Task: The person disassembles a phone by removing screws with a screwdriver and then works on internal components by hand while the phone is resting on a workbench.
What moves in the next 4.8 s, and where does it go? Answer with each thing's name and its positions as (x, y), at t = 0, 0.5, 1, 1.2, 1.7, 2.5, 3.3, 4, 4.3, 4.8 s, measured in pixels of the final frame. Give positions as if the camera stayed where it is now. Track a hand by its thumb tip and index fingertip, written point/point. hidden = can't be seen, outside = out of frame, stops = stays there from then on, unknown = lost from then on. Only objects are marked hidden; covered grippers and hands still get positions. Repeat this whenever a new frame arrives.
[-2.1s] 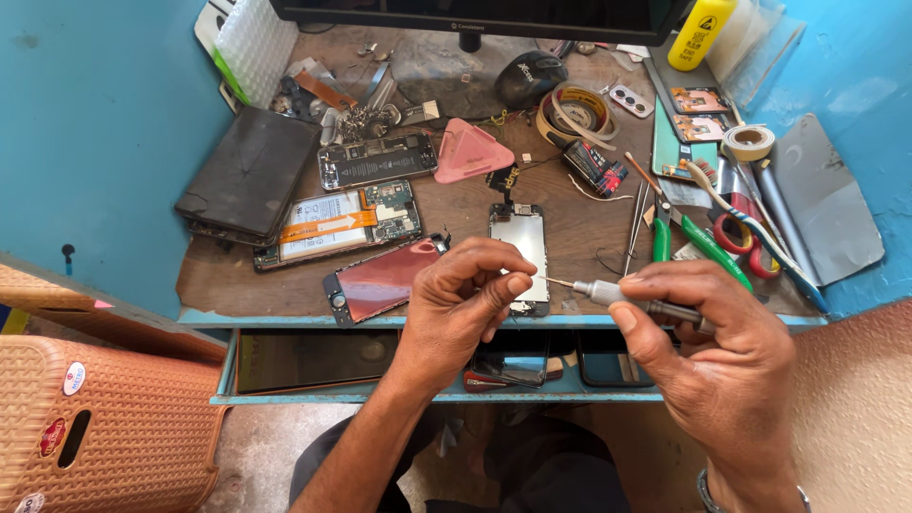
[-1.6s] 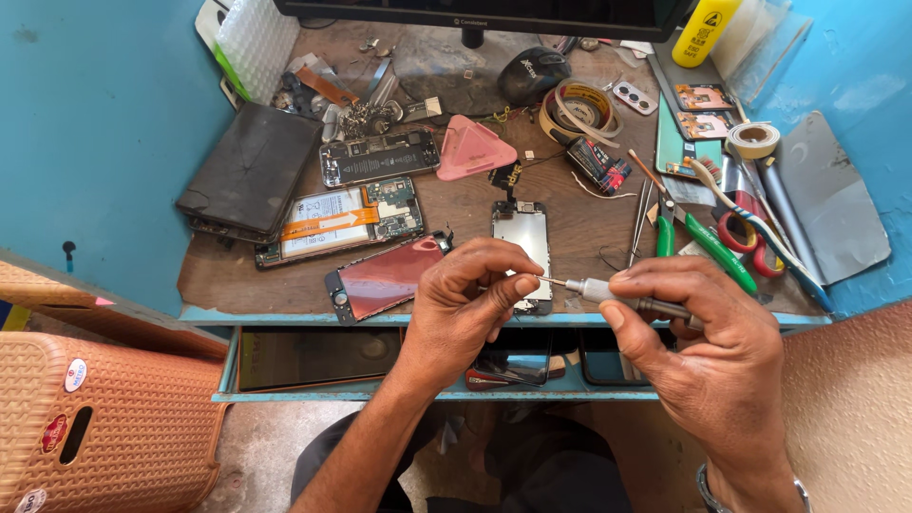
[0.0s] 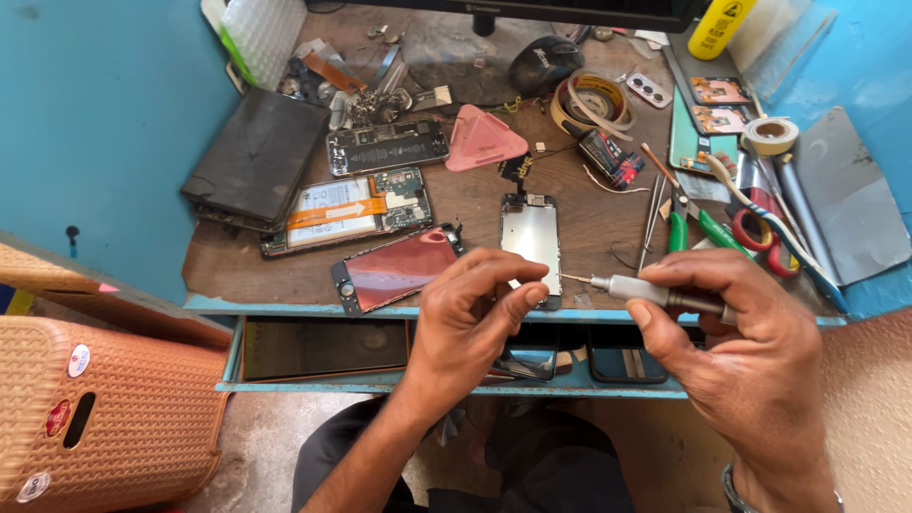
silver precision screwdriver: (650, 294) (646, 291) (647, 291) (647, 290) (649, 289) (659, 286) (641, 272) (628, 289) stops
left hand: (541, 290)/(543, 274) (545, 274)/(556, 270) (544, 272)/(555, 272) (541, 269)/(555, 269) (537, 269)/(557, 270) (522, 269)/(526, 253) (508, 333)/(531, 299) (514, 335)/(534, 300) (514, 339)/(534, 300) (525, 330)/(531, 295)
right hand: (636, 310)/(654, 274) (630, 308)/(652, 271) (632, 308)/(655, 270) (631, 308)/(656, 271) (636, 306)/(657, 271) (643, 301)/(667, 269) (636, 295)/(637, 253) (626, 309)/(627, 271) stops

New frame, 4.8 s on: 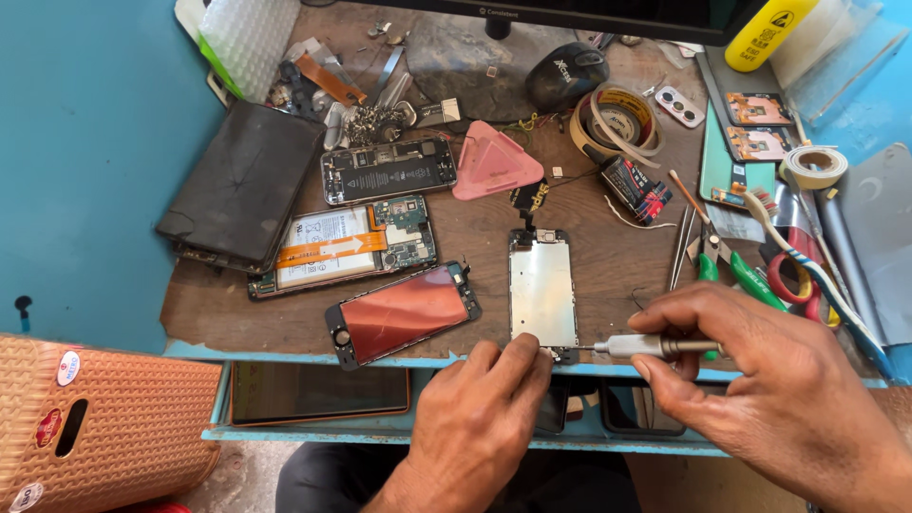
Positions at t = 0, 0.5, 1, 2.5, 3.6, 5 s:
silver precision screwdriver: (646, 346) (647, 347) (646, 349) (624, 349) hidden hidden
right hand: (648, 371)/(650, 327) (648, 372)/(650, 322) (646, 377)/(646, 327) (622, 375)/(619, 334) (576, 368)/(588, 334) (563, 375)/(562, 322)

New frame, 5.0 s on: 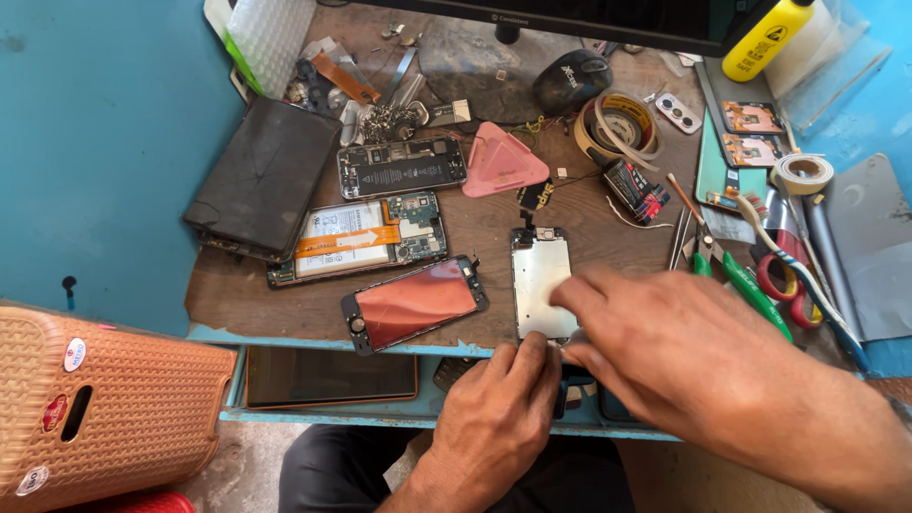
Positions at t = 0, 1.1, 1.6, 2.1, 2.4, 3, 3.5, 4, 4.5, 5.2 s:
silver precision screwdriver: hidden hidden hidden (625, 320) (680, 317) (676, 307) (645, 304) (629, 312) stops
left hand: (546, 385)/(547, 344) (551, 374)/(528, 336) (549, 375)/(536, 340) (554, 382)/(541, 343) (556, 381)/(545, 344) (546, 362)/(530, 333) (543, 306)/(541, 299) (545, 302)/(549, 302) (538, 308)/(546, 299) (512, 295)/(538, 297)
right hand: (572, 359)/(571, 310) (581, 361)/(572, 322) (577, 362)/(579, 329) (620, 345)/(623, 309) (664, 334)/(677, 304) (658, 323)/(668, 296) (635, 323)/(648, 291) (616, 331)/(630, 300) (620, 330)/(633, 298) (614, 334)/(631, 299)

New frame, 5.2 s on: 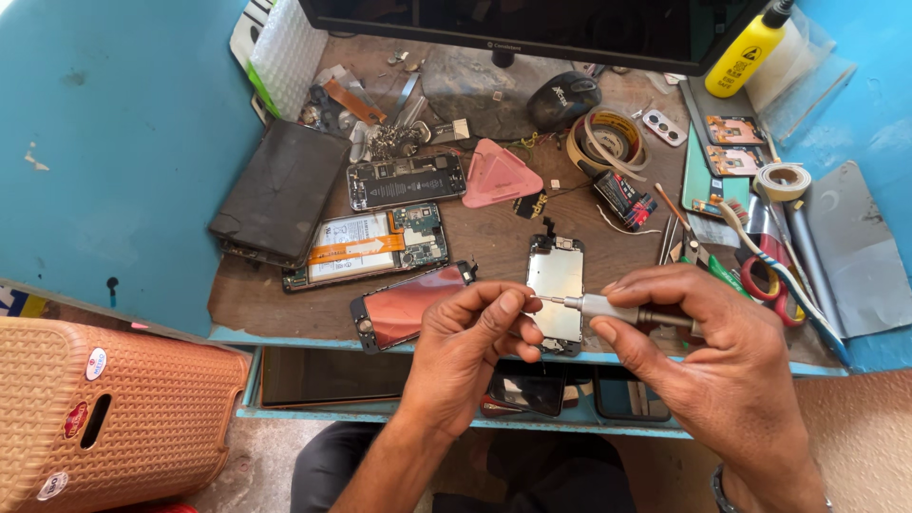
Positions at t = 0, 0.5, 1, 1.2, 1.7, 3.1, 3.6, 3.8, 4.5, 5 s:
silver precision screwdriver: (620, 311) (615, 309) (621, 310) (612, 312) (588, 330) hidden hidden hidden hidden (684, 241)
left hand: (509, 296)/(533, 299) (511, 298)/(533, 294) (520, 311)/(532, 299) (535, 364)/(532, 341) (540, 376)/(530, 345) (540, 376)/(530, 345) (540, 376)/(529, 345) (538, 375)/(528, 345) (536, 371)/(530, 344) (533, 369)/(527, 342)
right hand: (603, 330)/(618, 297) (599, 331)/(612, 296) (604, 325)/(618, 293) (606, 331)/(610, 303) (582, 350)/(584, 322) (543, 339)/(526, 294) (553, 337)/(548, 292) (556, 329)/(566, 304) (536, 338)/(515, 277) (678, 245)/(700, 228)

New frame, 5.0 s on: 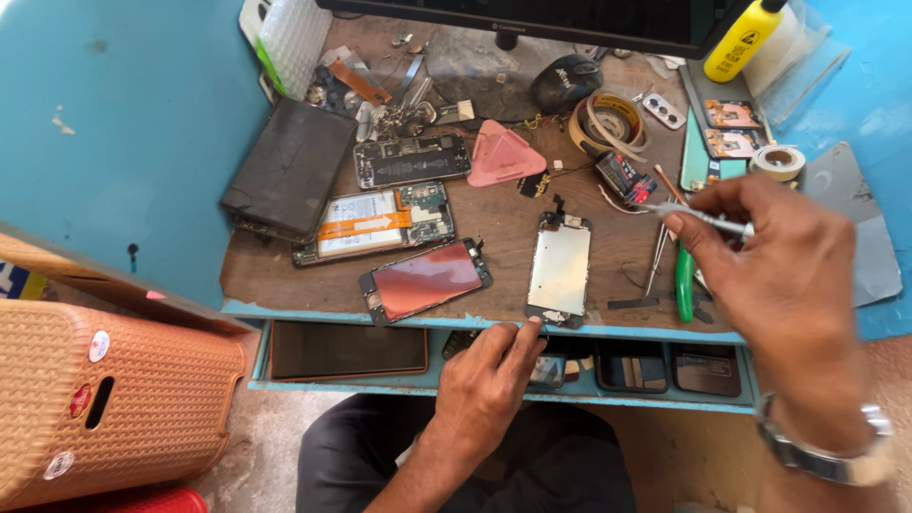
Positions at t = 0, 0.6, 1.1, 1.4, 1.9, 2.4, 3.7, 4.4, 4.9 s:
silver precision screwdriver: (693, 215) (680, 241) (670, 263) stops
phone screen with silver backplate: (560, 271) (560, 271) (560, 271) (560, 271) (560, 271) (560, 271) (569, 247) (720, 250) (703, 257)
open phone body with black battery: (412, 161) (412, 161) (412, 161) (412, 161) (412, 161) (436, 148) (535, 188) (538, 244) (571, 268)
left hand: (539, 346)/(534, 319) (449, 327)/(438, 298) (446, 406)/(440, 385) (462, 425)/(461, 405) (369, 254)/(354, 227) (456, 186)/(442, 135) (529, 240)/(546, 146) (555, 342)/(596, 315) (540, 348)/(558, 340)
right hand: (684, 223)/(705, 208) (658, 245)/(678, 245) (630, 367)/(643, 362) (597, 395)/(610, 389) (603, 385)/(614, 386) (615, 358)/(634, 343) (553, 280)/(595, 245) (760, 249)/(744, 252) (737, 266)/(736, 251)

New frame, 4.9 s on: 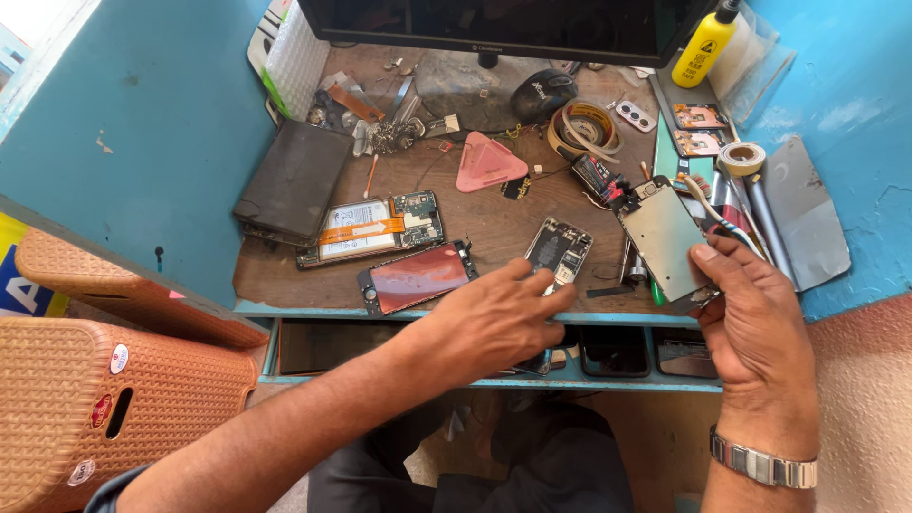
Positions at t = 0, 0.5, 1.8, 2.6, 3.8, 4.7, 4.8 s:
phone screen with silver backplate: (668, 242) (624, 251) (672, 226) (789, 232) (768, 251) (677, 231) (673, 233)
open phone body with black battery: (553, 262) (543, 286) (563, 271) (519, 267) (552, 266) stops
left hand: (528, 338)/(544, 330) (582, 245)/(588, 195) (557, 307)/(574, 248) (624, 256)/(619, 241) (596, 313)/(598, 289) (582, 310)/(580, 283) (582, 306)/(582, 285)
right hand: (704, 251)/(703, 238) (651, 245)/(651, 226) (645, 245)/(657, 235) (758, 248)/(776, 226) (734, 259)/(755, 241) (642, 253)/(669, 235) (642, 255)/(672, 236)

